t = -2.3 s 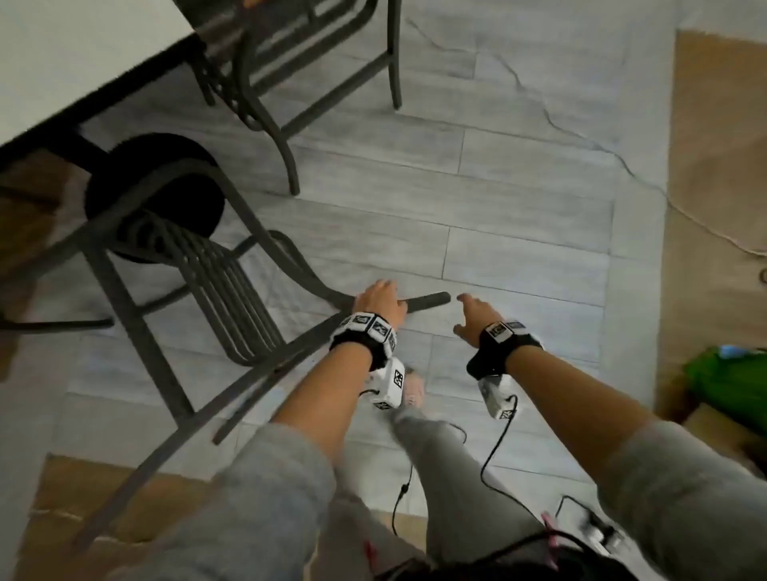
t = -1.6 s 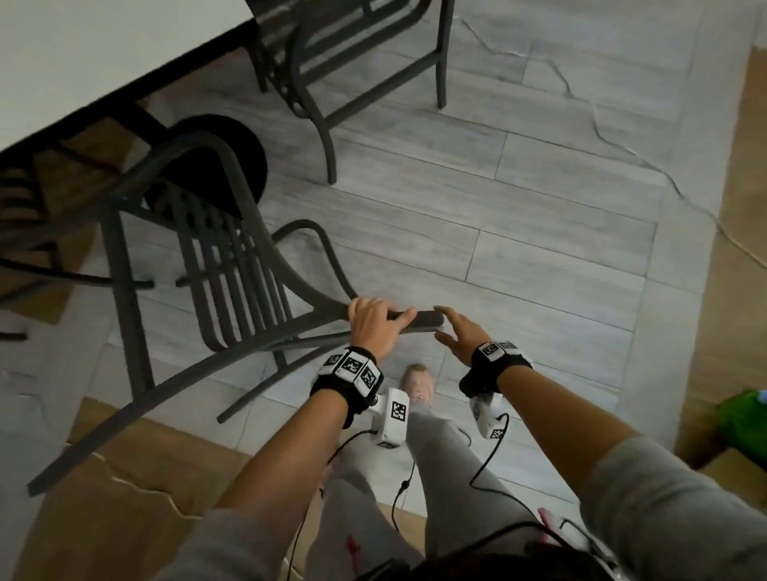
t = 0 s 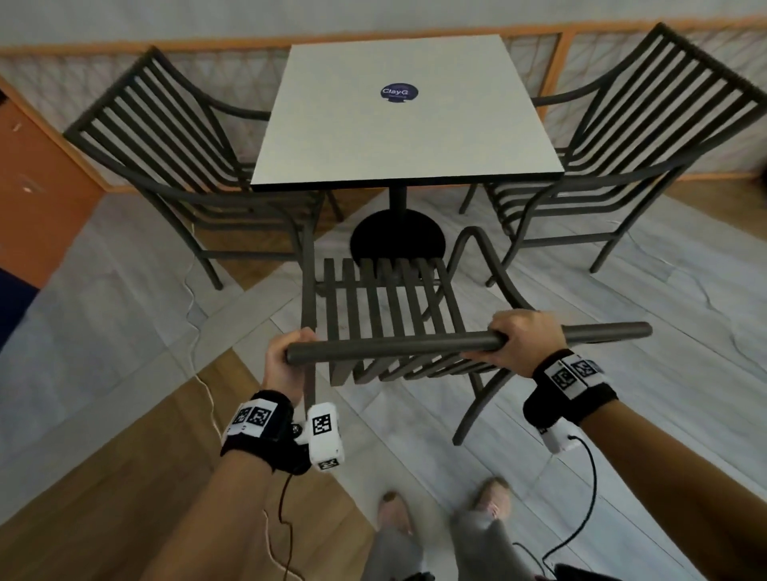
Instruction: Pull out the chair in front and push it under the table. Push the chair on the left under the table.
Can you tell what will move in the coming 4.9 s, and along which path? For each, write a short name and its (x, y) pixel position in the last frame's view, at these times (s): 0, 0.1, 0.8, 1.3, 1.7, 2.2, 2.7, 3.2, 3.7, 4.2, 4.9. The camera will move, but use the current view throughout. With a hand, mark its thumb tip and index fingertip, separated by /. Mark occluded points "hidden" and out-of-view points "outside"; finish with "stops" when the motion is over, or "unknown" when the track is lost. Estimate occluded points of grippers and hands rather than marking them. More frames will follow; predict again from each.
dark slatted metal armchair: (395, 329) (394, 331) (390, 339) (389, 338) (392, 327) (397, 282) stops
left hand: (307, 335)/(315, 349) (298, 342)/(300, 354) unknown
right hand: (464, 352)/(497, 346) (443, 353)/(476, 345) (398, 381)/(420, 381) (422, 377)/(432, 370) (444, 358)/(447, 358) (438, 301)/(446, 294) (426, 290)/(430, 282) (239, 232)/(236, 222) (192, 208)/(198, 205) (239, 206)/(237, 198) (250, 207)/(252, 199)

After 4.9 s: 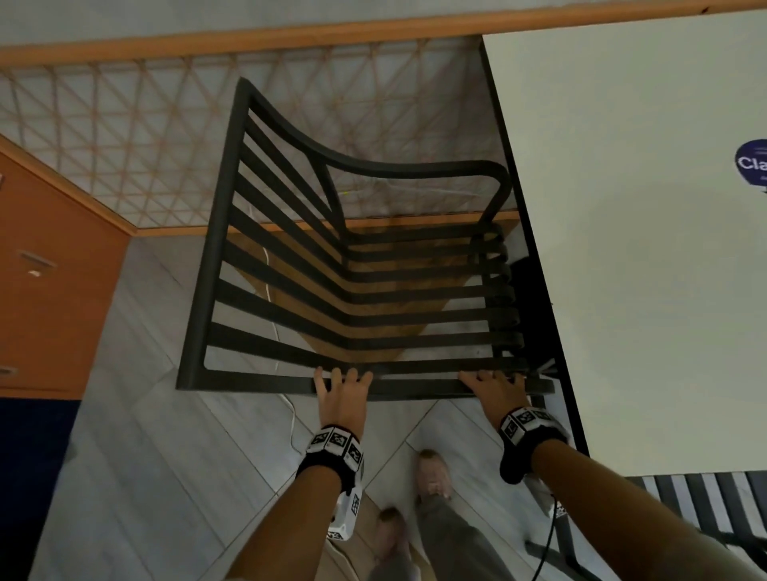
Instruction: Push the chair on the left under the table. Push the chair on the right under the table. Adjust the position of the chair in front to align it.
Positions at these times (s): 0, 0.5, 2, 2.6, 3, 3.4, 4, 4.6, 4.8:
dark slatted metal armchair: (354, 287) (361, 288) hidden hidden hidden hidden hidden (362, 314) (362, 314)
left hand: (352, 399)/(367, 369) (367, 407)/(369, 377) outside outside outside outside outside outside outside
right hand: (474, 400)/(461, 370) (483, 405)/(467, 371) outside outside outside outside outside outside outside

